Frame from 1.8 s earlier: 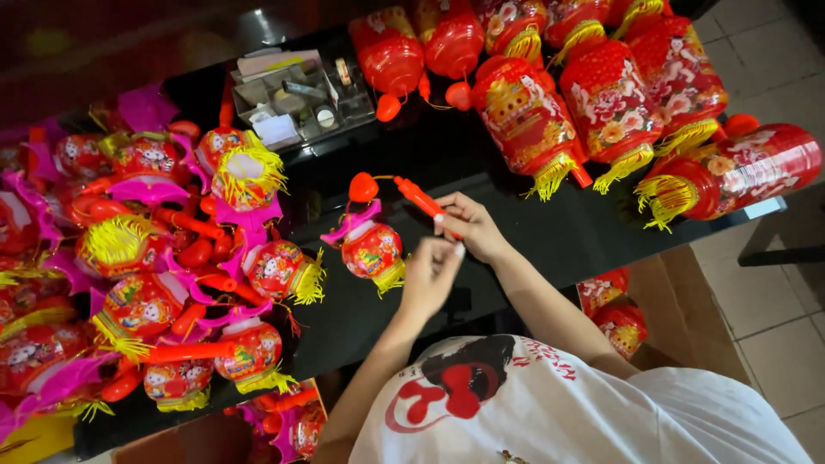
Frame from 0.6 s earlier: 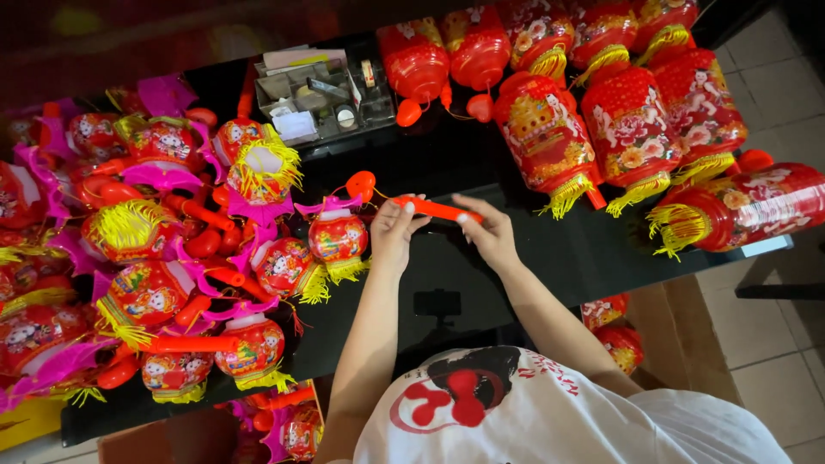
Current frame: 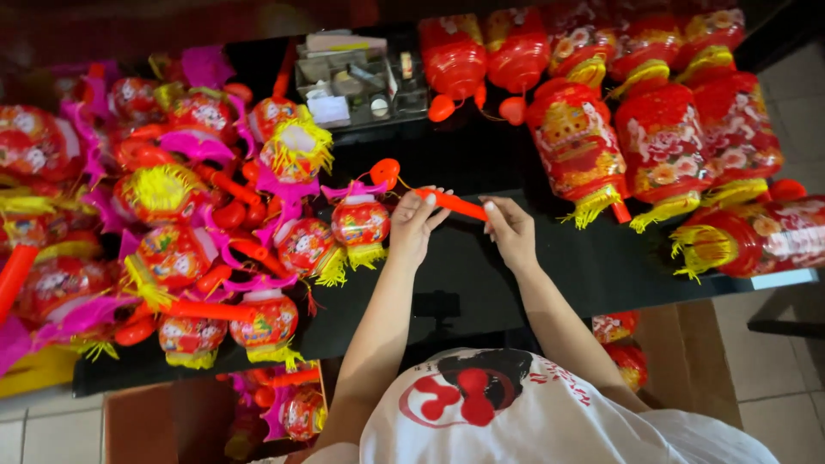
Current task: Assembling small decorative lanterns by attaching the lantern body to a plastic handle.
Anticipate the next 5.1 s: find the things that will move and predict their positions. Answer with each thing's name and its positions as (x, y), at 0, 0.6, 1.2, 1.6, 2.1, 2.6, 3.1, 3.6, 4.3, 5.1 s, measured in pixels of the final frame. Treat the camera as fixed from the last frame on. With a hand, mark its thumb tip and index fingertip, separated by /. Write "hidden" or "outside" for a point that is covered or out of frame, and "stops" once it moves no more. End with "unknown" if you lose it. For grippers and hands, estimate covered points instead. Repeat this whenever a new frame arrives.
red plastic lantern handle: (454, 204) (457, 203) (454, 206) (456, 208) (454, 212) (430, 242) (451, 174) (441, 205) (472, 183) (453, 208)
small blue and white battery: hidden hidden hidden hidden (426, 196) (423, 207) (425, 216) (436, 211) (480, 175) (502, 180)
left hand: (434, 195)/(434, 188) (427, 195)/(430, 185) (424, 197)/(429, 185) (422, 195)/(427, 185) (410, 188)/(420, 184) (401, 188)/(417, 183) (412, 188)/(429, 189) (423, 187)/(440, 185) (437, 195)/(441, 191) (437, 196)/(442, 185)
right hand: (488, 205)/(483, 198) (482, 213)/(480, 204) (486, 213)/(481, 211) (476, 224)/(480, 202) (469, 228)/(469, 219) (427, 244)/(425, 236) (465, 162)/(460, 160) (433, 222)/(442, 197) (468, 193)/(483, 172) (467, 226)/(467, 231)

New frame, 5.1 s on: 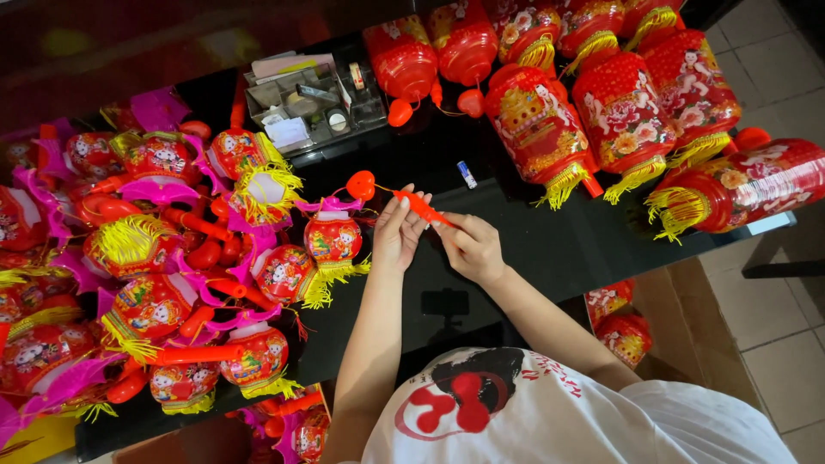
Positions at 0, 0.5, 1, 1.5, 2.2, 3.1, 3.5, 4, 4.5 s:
small red lantern with pink roof and yellow fringe: (333, 238) (333, 238) (333, 238) (333, 238) (333, 238) (333, 238) (333, 238) (347, 239) (427, 264)
red plastic lantern handle: (424, 210) (431, 221) (434, 216) (431, 215) (432, 215) (432, 215) (434, 218) (452, 214) (511, 208)
left hand: (407, 201)/(411, 189) (412, 205)/(411, 192) (413, 206)/(411, 186) (413, 206)/(409, 186) (413, 209)/(409, 188) (410, 209)/(406, 189) (419, 217)/(414, 195) (430, 239)/(424, 220) (451, 318)/(388, 226)
right hand: (439, 227)/(440, 232) (438, 231)/(442, 231) (443, 230)/(447, 221) (438, 231)/(447, 221) (444, 224)/(442, 222) (438, 228)/(444, 212) (442, 230)/(444, 220) (455, 223)/(458, 209) (509, 222)/(507, 189)

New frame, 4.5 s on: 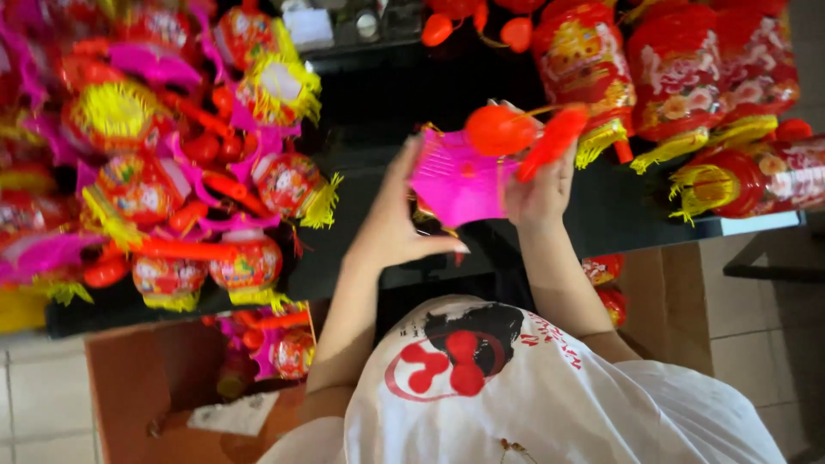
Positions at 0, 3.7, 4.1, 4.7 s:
small red lantern with pink roof and yellow fringe: (276, 93) hidden hidden (467, 114)
left hand: (462, 249)/(414, 139) (378, 304)/(373, 299) (386, 314)/(378, 315) (373, 307)/(373, 313)

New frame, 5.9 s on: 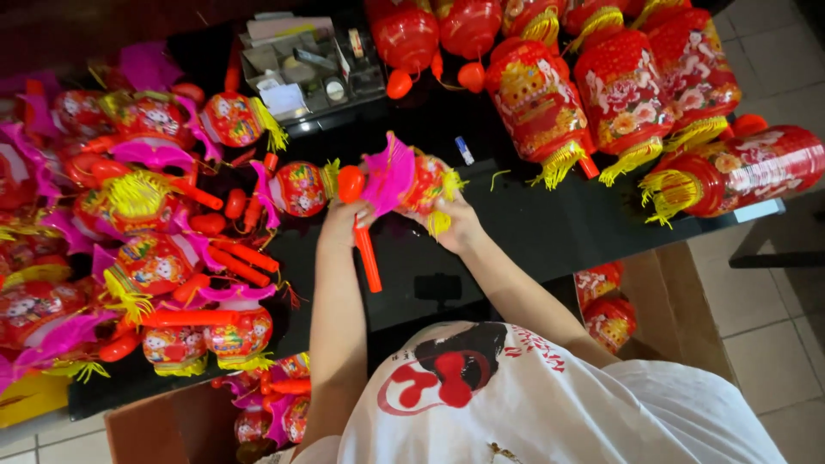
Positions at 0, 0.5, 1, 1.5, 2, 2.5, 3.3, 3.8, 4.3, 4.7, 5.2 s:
small red lantern with pink roof and yellow fringe: (415, 180) (399, 198) (392, 227) (401, 222) (400, 223) (394, 209) (411, 202) (411, 205) (412, 201) (413, 196) (417, 187)
red plastic lantern handle: (367, 255) (365, 262) (362, 270) (355, 265) (359, 261) (366, 253) (379, 242) (404, 243) (408, 240) (396, 226) (368, 215)
left hand: (374, 201)/(371, 181) (347, 217)/(351, 199) (368, 216)/(373, 209) (366, 217)/(374, 186) (351, 198)/(368, 174) (340, 188)/(355, 184) (333, 186)/(373, 179) (373, 201)/(374, 194) (375, 200)/(372, 185) (330, 179)/(362, 172) (380, 204)/(381, 180)
right hand: (434, 195)/(428, 163) (414, 215)/(417, 180) (383, 246)/(382, 210) (434, 178)/(403, 174) (424, 173)/(416, 192) (431, 167)/(435, 200) (403, 213)/(425, 142) (415, 203)/(426, 147) (416, 200)/(426, 145) (423, 191)/(449, 135) (432, 185)/(470, 136)

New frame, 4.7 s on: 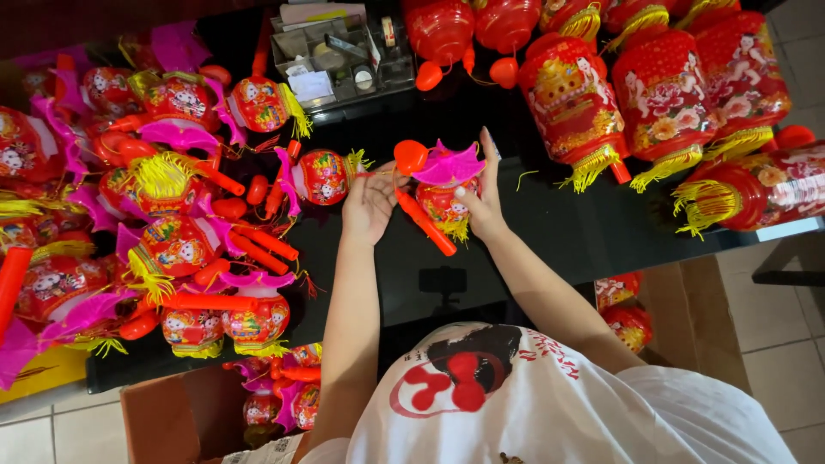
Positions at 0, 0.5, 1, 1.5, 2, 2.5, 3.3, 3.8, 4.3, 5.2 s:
small red lantern with pink roof and yellow fringe: (445, 192) (450, 183) (434, 193) (427, 191) (413, 177) (412, 170) (411, 172) (415, 168) (417, 167) (437, 177)
red plastic lantern handle: (425, 222) (396, 209) (398, 207) (393, 205) (383, 202) (391, 207) (387, 205) (389, 206) (391, 207) (406, 217)
left hand: (359, 170)/(392, 164) (410, 198)/(411, 173) (426, 215)/(397, 181) (427, 206)/(394, 184) (414, 193)/(378, 181) (428, 197)/(390, 197) (429, 193)/(387, 195) (420, 194)/(393, 188) (426, 201)/(394, 202) (441, 211)/(424, 200)
right hand: (457, 188)/(487, 132) (466, 182)/(510, 133) (445, 192)/(463, 144) (450, 179)/(457, 148) (466, 173)/(471, 159) (431, 187)/(441, 173) (426, 187)/(424, 192) (392, 195)/(384, 188) (407, 211)/(409, 206) (472, 127)/(457, 138)

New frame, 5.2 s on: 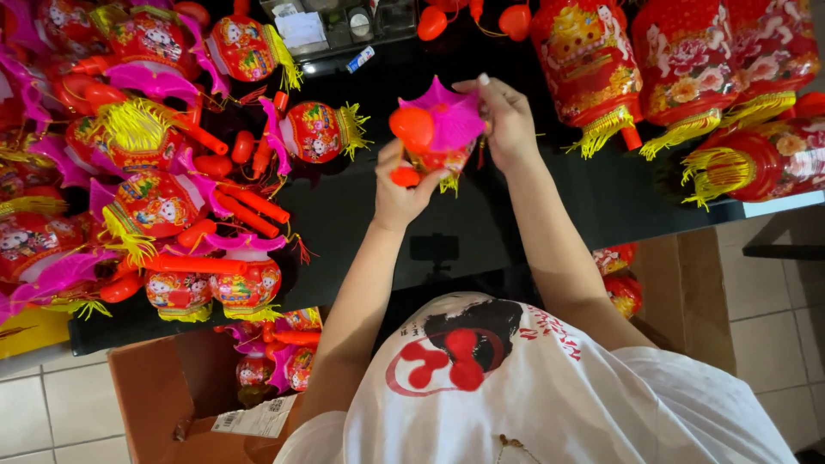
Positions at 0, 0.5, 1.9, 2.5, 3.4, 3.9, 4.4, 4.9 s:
small red lantern with pink roof and yellow fringe: (440, 134) (424, 141) (431, 137) (459, 114) (457, 114) (455, 116) (428, 129) (413, 118)
red plastic lantern handle: (405, 177) (381, 161) (395, 166) (388, 156) (382, 138) (377, 140) (381, 137) (371, 136)
left hand: (443, 171)/(425, 159) (394, 154)/(381, 142) (407, 147)/(396, 127) (381, 138)/(388, 119) (377, 143)/(393, 122) (371, 139)/(395, 135) (431, 159)/(396, 122) (406, 148)/(391, 132)
right hand: (481, 78)/(464, 90) (454, 91)/(435, 76) (445, 157)/(447, 104) (471, 129)/(475, 91) (478, 120)/(474, 96) (478, 126)/(473, 102) (429, 166)/(447, 103) (425, 168)/(423, 158)

